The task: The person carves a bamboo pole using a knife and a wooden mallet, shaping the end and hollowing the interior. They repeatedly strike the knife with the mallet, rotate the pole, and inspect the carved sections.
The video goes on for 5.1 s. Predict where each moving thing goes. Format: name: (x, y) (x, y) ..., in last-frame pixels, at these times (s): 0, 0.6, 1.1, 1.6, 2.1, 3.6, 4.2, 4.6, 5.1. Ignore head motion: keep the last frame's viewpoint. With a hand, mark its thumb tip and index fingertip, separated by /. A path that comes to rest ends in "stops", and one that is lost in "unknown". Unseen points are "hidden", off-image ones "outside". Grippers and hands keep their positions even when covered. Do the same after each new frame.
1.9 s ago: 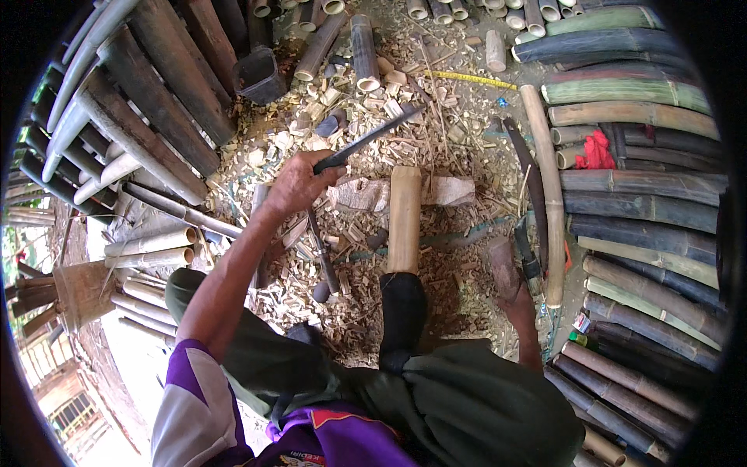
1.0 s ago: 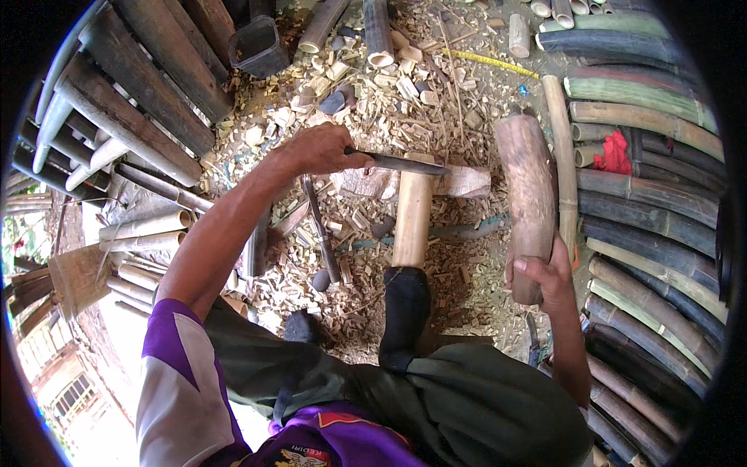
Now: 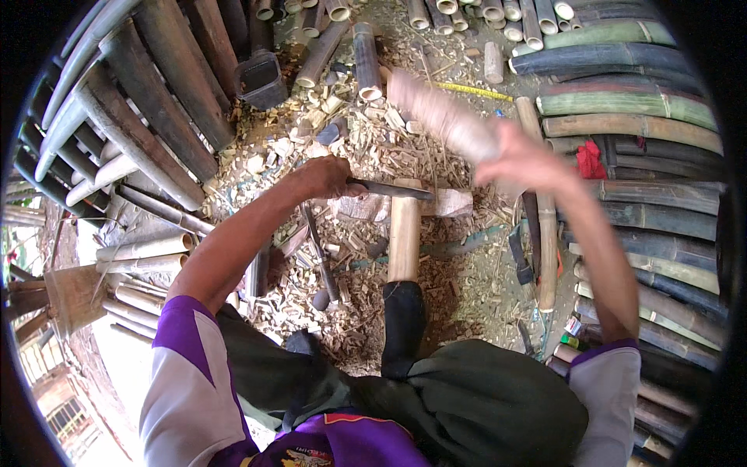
long dark-handled knife: (383, 188) (386, 191) (387, 199) (380, 236) (381, 234) (367, 226) (366, 218) (393, 185) (387, 192)
wooden club mallet: (446, 119) (494, 92) (540, 211) (514, 225) (431, 265) (418, 240) (396, 305) (487, 218) (490, 176)
left hand: (364, 196)/(338, 188) (368, 199)/(341, 201) (346, 198)/(343, 192) (338, 248)/(340, 229) (332, 235)/(334, 234) (334, 229)/(336, 224) (353, 233)/(348, 222) (372, 195)/(348, 191) (367, 200)/(349, 195)
right hand: (476, 179)/(473, 140) (500, 157)/(509, 114) (532, 234)/(521, 231) (503, 250)/(504, 250) (472, 236)/(463, 226) (459, 214)/(454, 208) (445, 319)/(438, 284) (494, 273)/(490, 248) (479, 229)/(495, 194)

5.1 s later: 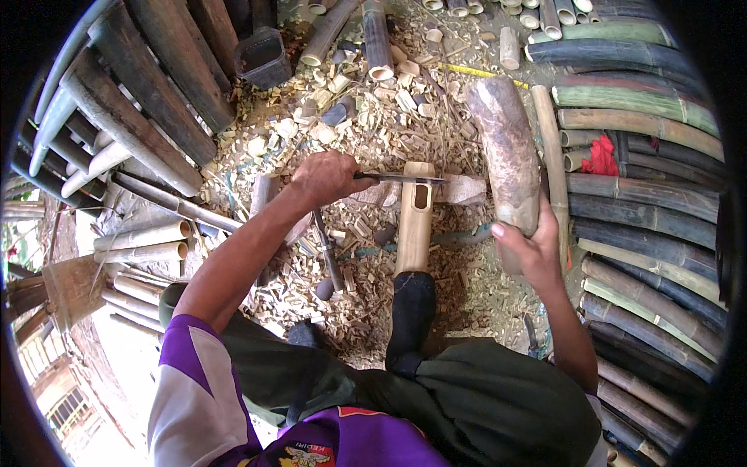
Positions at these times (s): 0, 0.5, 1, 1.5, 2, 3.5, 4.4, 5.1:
long dark-handled knife: (394, 177) (400, 178) (387, 178) (384, 179) (378, 213) (367, 206) (392, 215) (380, 208)
wooden club mallet: (509, 166) (444, 132) (412, 163) (410, 155) (505, 174) (411, 223) (422, 268) (431, 223)
left hand: (373, 186)/(354, 180) (378, 185)/(351, 179) (375, 189)/(344, 183) (370, 186)/(347, 183) (340, 222)/(337, 204) (325, 209)/(326, 202) (343, 211)/(341, 211) (344, 211)/(342, 206)
right hand: (496, 223)/(512, 185) (456, 197)/(475, 168) (448, 211)/(453, 179) (441, 205)/(454, 156) (494, 207)/(493, 196) (451, 212)/(446, 198) (471, 249)/(462, 222) (475, 216)/(464, 198)

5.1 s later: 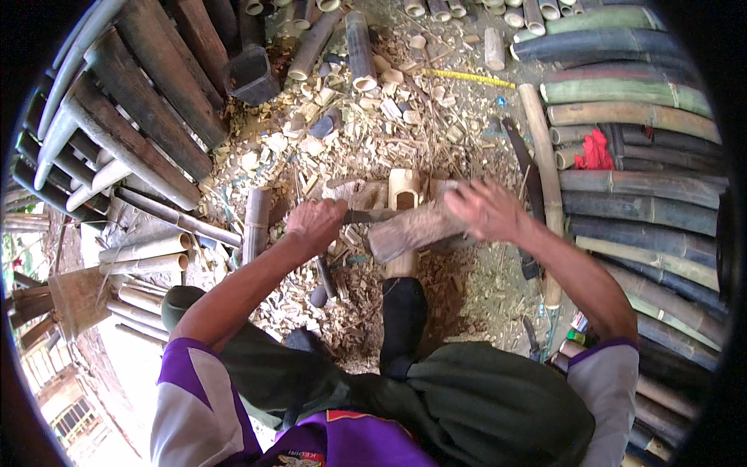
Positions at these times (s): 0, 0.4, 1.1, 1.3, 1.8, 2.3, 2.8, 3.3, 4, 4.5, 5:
long dark-handled knife: (369, 216) (367, 212) (388, 191) (386, 191) (387, 192) (374, 214) (364, 192) (344, 226) (370, 217) (380, 201) (376, 213)
wooden club mallet: (418, 228) (434, 171) (462, 203) (459, 206) (492, 188) (481, 202) (411, 192) (404, 171) (394, 273) (436, 243) (439, 227)
left hand: (333, 220)/(332, 216) (346, 218)/(338, 211) (366, 199)/(341, 198) (365, 197)/(338, 195) (366, 199)/(337, 199) (359, 221)/(334, 217) (347, 197)/(320, 197) (341, 226)/(327, 214) (328, 222)/(328, 214) (344, 213)/(338, 212) (336, 216)/(335, 211)
right hand: (463, 218)/(449, 202) (481, 199)/(480, 162) (479, 249)/(503, 202) (474, 250)/(495, 204) (484, 231)/(512, 194) (480, 243)/(497, 203) (440, 240)/(457, 195) (433, 222)/(449, 168) (447, 260)/(432, 231) (474, 252)/(475, 216) (483, 238)/(474, 210)

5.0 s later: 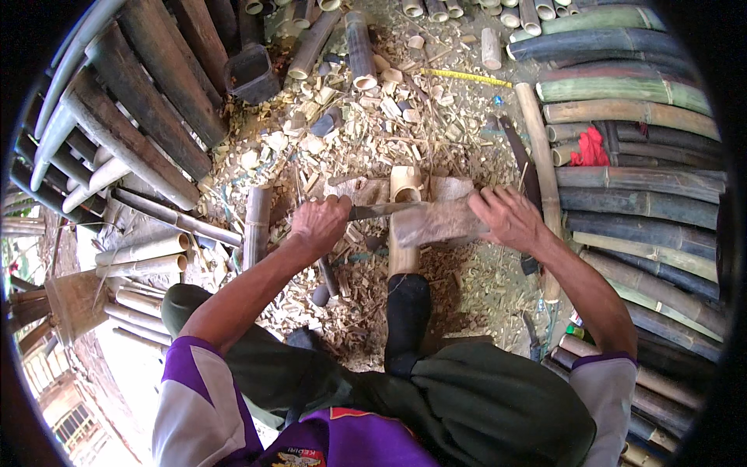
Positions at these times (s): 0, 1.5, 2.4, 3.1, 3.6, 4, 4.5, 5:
long dark-handled knife: (377, 210) (306, 158) stops
wooden club mallet: (441, 222) (480, 202) stops
curved carving knife with black-wrapped handle: (529, 263) (516, 271) hidden (429, 221) (412, 270) (373, 246) (381, 264) (384, 261)
left hand: (337, 214)/(336, 209) (447, 243)/(453, 212) (474, 224)/(494, 183) (476, 221)/(464, 156) (430, 269)/(457, 211) (337, 268)/(335, 243) (373, 294)/(362, 269) (392, 297)/(373, 289)
right hand: (483, 233)/(474, 206) (516, 250)/(520, 242) (457, 206)/(457, 194) (462, 222)/(451, 205) (404, 251)/(405, 242) (401, 226)/(377, 234) (405, 226)/(391, 238) (389, 230)/(385, 239)

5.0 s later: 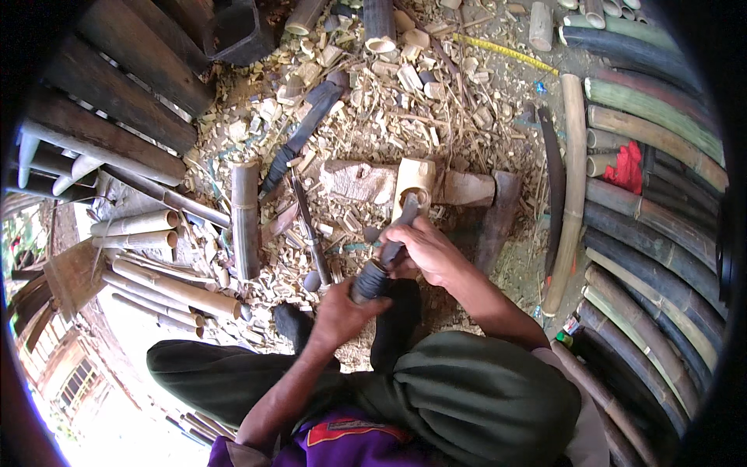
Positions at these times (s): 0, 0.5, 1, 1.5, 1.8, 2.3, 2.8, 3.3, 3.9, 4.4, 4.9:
curved carving knife with black-wrapped handle: (381, 263) (435, 229) (376, 224) (384, 216) (385, 274) (367, 258) (400, 241) (434, 224) hidden hidden (378, 293)
left hand: (385, 303)/(365, 288) (375, 249)/(364, 236) (340, 251)/(317, 236) (328, 222)/(324, 205) (372, 301)/(351, 287) (363, 290)/(344, 270) (377, 223)/(375, 223) (471, 271)/(515, 249) (465, 183)/(442, 117) (488, 250)/(514, 174) (413, 281)/(479, 249)
right hand: (390, 231)/(384, 238) (447, 208)/(429, 207) (392, 202)/(374, 208) (396, 205)/(378, 203) (397, 233)/(388, 240) (377, 224)/(370, 235) (412, 197)/(387, 194) (456, 246)/(464, 232) (440, 175)/(443, 161) (484, 244)/(472, 209) (409, 254)/(409, 241)

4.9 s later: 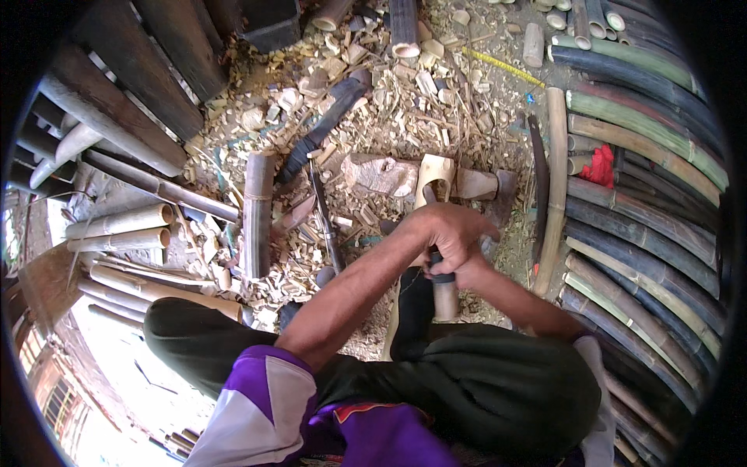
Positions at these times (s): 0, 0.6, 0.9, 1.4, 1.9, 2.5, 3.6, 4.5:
curved carving knife with black-wrapped handle: (441, 266) (522, 231) (507, 239) (508, 254) stops
long pale bamboo pole: (558, 193) (558, 193) (558, 193) (551, 185) (526, 140) (550, 116) (633, 163) (529, 104)
right hand: (426, 243)/(422, 232) (490, 233)/(504, 223) (488, 243)/(505, 228) (532, 254)/(550, 252) (475, 267)/(484, 238) (450, 205)/(457, 170) unknown

